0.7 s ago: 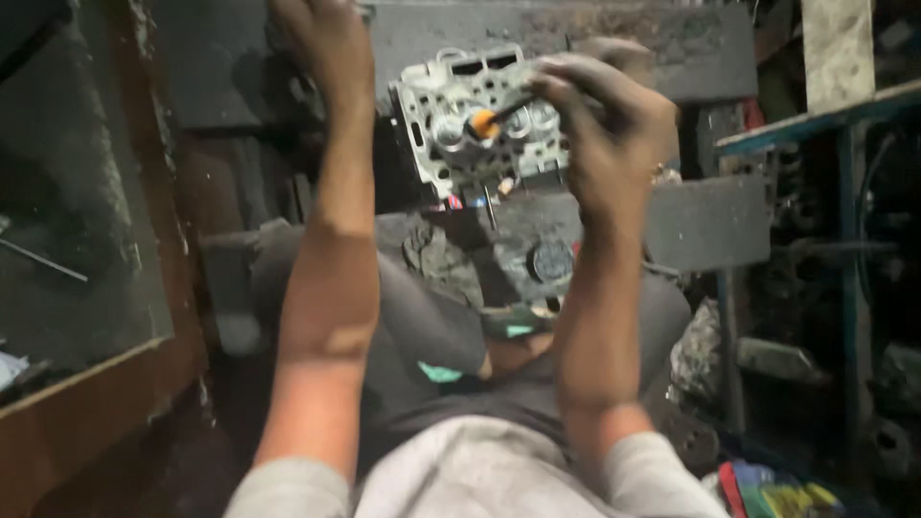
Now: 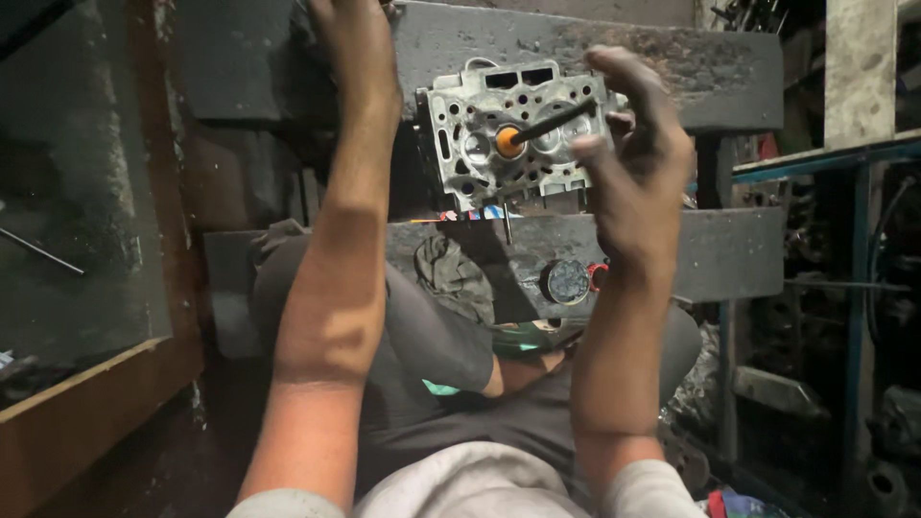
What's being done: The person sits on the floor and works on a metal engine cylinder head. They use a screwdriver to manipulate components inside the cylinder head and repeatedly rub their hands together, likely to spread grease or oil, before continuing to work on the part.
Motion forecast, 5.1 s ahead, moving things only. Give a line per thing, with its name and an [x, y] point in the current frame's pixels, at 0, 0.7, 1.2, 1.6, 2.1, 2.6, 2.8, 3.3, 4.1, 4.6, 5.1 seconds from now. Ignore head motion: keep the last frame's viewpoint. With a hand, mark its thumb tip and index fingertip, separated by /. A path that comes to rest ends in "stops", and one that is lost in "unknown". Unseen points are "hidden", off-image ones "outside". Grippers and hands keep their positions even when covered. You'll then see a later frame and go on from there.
valve lapping stick with orange suction cup: [547, 125] [557, 139] [557, 134] [557, 140] [561, 143] [558, 144] [555, 143] [575, 141] [545, 135] [549, 141] [559, 136]
right hand: [560, 131]/[583, 90] [566, 139]/[588, 131] [557, 138]/[561, 122] [575, 137]/[588, 97] [576, 134]/[575, 122] [604, 143]/[603, 117] [596, 132]/[592, 121] [586, 141]/[597, 131] [572, 123]/[579, 94] [553, 131]/[556, 123] [606, 122]/[604, 98]

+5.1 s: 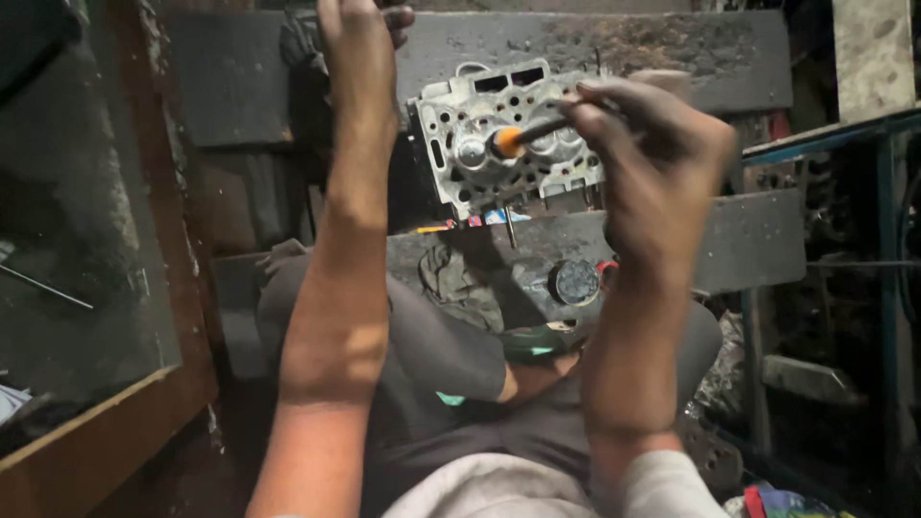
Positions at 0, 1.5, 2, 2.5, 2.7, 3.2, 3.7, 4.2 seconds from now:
valve lapping stick with orange suction cup: [547, 128] [559, 123] [553, 134] [538, 138] [573, 132] [568, 109] [563, 83] [585, 88]
left hand: outside [394, 1]/[410, 25] [385, 6]/[397, 26] [529, 75]/[530, 61] [585, 116]/[615, 91] [607, 103]/[584, 79] [606, 101]/[583, 71] [612, 99]/[600, 77]
right hand: [594, 110]/[592, 85] [528, 124]/[565, 105] [597, 121]/[595, 95] [536, 132]/[554, 114] [553, 159]/[579, 125] [504, 267]/[504, 191] [502, 274]/[492, 198] [548, 225]/[557, 138]

